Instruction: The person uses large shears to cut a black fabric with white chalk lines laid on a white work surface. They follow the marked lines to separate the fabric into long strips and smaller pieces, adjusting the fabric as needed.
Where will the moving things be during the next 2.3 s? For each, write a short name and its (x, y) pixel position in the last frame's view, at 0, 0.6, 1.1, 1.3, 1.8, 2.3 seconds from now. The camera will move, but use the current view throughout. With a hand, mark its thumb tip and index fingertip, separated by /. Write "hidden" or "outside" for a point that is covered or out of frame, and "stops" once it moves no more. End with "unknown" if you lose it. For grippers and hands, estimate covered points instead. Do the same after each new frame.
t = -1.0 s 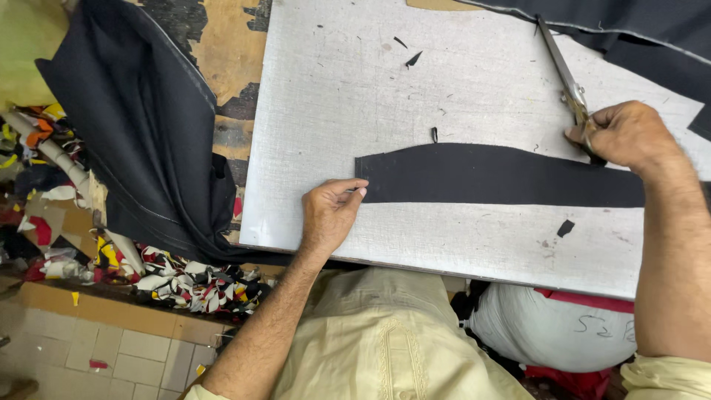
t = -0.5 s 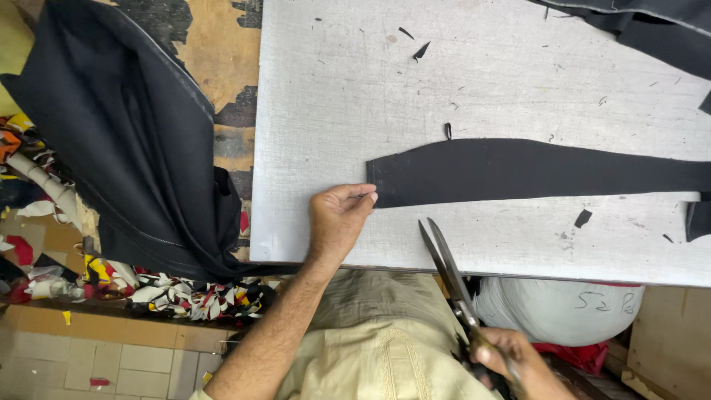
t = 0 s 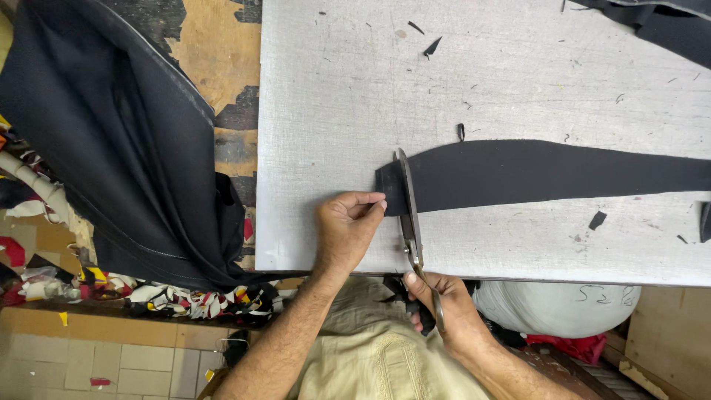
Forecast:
large metal shears: (413, 247) (537, 307) (556, 306) (558, 306) (551, 251) (551, 225)
long curved black fabric strip: (550, 171) (581, 172) (584, 173) (575, 174) (593, 171) (599, 169)
small black rectangular fabric piece: (389, 187) (352, 180) stops
left hand: (381, 205)/(382, 199) (475, 225)/(480, 215) (509, 205)/(511, 193) (498, 201)/(505, 196) (522, 202)/(522, 194) (522, 202)/(524, 194)
right hand: (408, 275)/(411, 300) (533, 334)/(526, 359) (561, 330)/(559, 357) (562, 331)/(562, 357) (549, 279)/(547, 301) (543, 254)/(549, 272)

